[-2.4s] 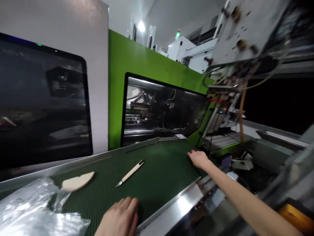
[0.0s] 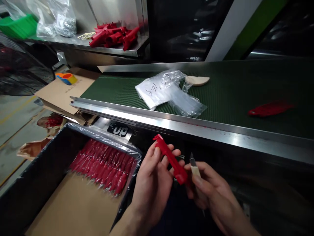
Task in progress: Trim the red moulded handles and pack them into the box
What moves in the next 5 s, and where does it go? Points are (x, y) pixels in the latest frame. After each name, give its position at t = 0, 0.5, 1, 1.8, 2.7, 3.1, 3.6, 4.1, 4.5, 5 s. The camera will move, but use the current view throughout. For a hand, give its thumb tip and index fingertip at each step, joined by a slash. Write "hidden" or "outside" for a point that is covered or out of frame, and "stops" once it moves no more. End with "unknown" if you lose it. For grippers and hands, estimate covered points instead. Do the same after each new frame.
red moulded handle: (171, 159) (177, 161) (179, 162) (176, 164) (178, 189) (180, 191) (177, 188) (171, 178) (172, 179) (201, 197)
trimming knife with cream handle: (196, 173) (210, 177) (214, 180) (212, 185) (191, 155) (191, 154) (197, 168) (198, 195) (220, 180) (226, 168)
left hand: (158, 147)/(163, 143) (157, 149)/(164, 142) (164, 150)/(167, 146) (164, 151)/(163, 140) (170, 160)/(178, 155) (172, 162)/(179, 158) (170, 161)/(175, 156) (166, 153)/(173, 149) (168, 153)/(177, 152) (227, 207)/(210, 182)
right hand: (193, 173)/(185, 170) (202, 177)/(192, 172) (202, 180)/(194, 167) (202, 187)/(191, 182) (211, 166)/(192, 151) (211, 166)/(195, 154) (210, 183)/(190, 172) (204, 209)/(183, 199) (228, 194)/(215, 179) (217, 163)/(215, 166)

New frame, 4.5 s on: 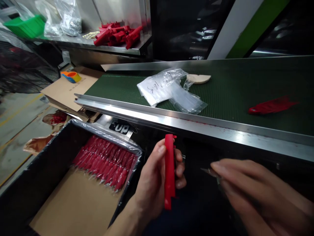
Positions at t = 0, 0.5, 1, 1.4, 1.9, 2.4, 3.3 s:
red moulded handle: (169, 170) (191, 187) (191, 185) (192, 185) (192, 188) (193, 192) (196, 201)
trimming knife with cream handle: (218, 176) (241, 164) (238, 173) (238, 173) (246, 177) (237, 175) (236, 175)
left hand: (166, 146)/(174, 145) (220, 195)/(205, 173) (221, 189)/(204, 166) (222, 187)/(206, 169) (217, 192)/(210, 172) (212, 191)/(215, 175) (199, 177)/(218, 184)
right hand: (222, 184)/(209, 169) (213, 155)/(211, 158) (241, 185)/(220, 167) (240, 185)/(221, 167) (251, 189)/(230, 171) (237, 185)/(222, 170) (238, 187)/(223, 175)

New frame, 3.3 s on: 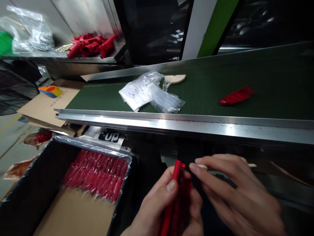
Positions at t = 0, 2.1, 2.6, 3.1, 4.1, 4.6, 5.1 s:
red moulded handle: (174, 200) hidden (214, 96) stops
red moulded handle: (237, 96) hidden (257, 159) (195, 177) (178, 176) (182, 194) (176, 182)
trimming knife with cream handle: (205, 168) hidden outside (233, 189) (204, 195) hidden hidden

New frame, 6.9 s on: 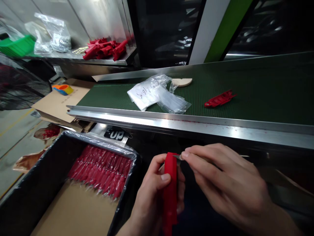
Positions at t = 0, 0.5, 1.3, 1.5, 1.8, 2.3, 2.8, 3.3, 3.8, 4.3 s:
red moulded handle: (170, 192) (170, 193) (160, 175) (159, 176) (164, 191) (169, 192) (168, 197) (172, 205) (170, 213) (170, 216)
trimming knife with cream handle: (199, 157) (195, 157) (184, 201) (185, 192) (198, 163) (209, 157) (202, 169) (214, 162) (203, 172) (223, 160)
left hand: (170, 173)/(175, 161) (170, 175)/(176, 163) (158, 153)/(162, 147) (159, 156)/(162, 150) (178, 183)/(171, 167) (180, 196)/(177, 174) (172, 184)/(184, 172) (169, 194)/(193, 187) (165, 188)/(179, 188) (164, 194)/(195, 207)
right hand: (196, 169)/(184, 158) (198, 168)/(184, 157) (189, 206)/(173, 204) (203, 195)/(182, 189) (202, 173)/(184, 163) (206, 164)/(192, 151) (204, 179)/(187, 170) (214, 173)/(200, 160) (209, 182)/(190, 178) (217, 168)/(205, 159)

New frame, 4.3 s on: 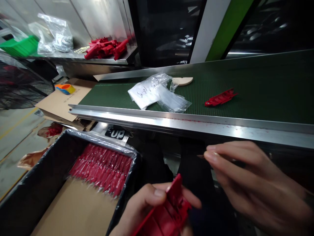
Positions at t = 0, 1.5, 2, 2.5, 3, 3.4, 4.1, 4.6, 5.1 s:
red moulded handle: (167, 213) (157, 169) (147, 162) (155, 163) (138, 163) (136, 149) (129, 152) (147, 154) (167, 155)
trimming knife with cream handle: (218, 157) hidden (261, 98) (242, 110) stops
clear plastic sleeve: hidden hidden hidden (170, 101) (170, 99) (159, 101) (144, 162) (154, 171) (157, 159)
left hand: (162, 192)/(192, 205) (148, 144)/(164, 137) (145, 141)/(152, 132) (140, 158)/(155, 138) (133, 151)/(137, 142) (141, 138)/(138, 131) (139, 147)/(134, 142) (152, 159)/(147, 139) (150, 148)/(150, 150)

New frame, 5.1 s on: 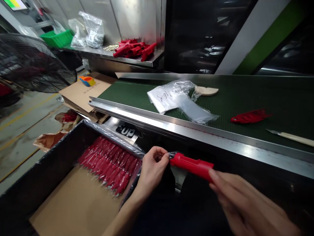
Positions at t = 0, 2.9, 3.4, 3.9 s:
red moulded handle: (250, 117) hidden (245, 114) (257, 107)
red moulded handle: (193, 167) (128, 192) hidden hidden
clear plastic sleeve: (178, 168) (129, 192) hidden hidden
left hand: (168, 153)/(167, 155) (123, 195)/(125, 199) unknown

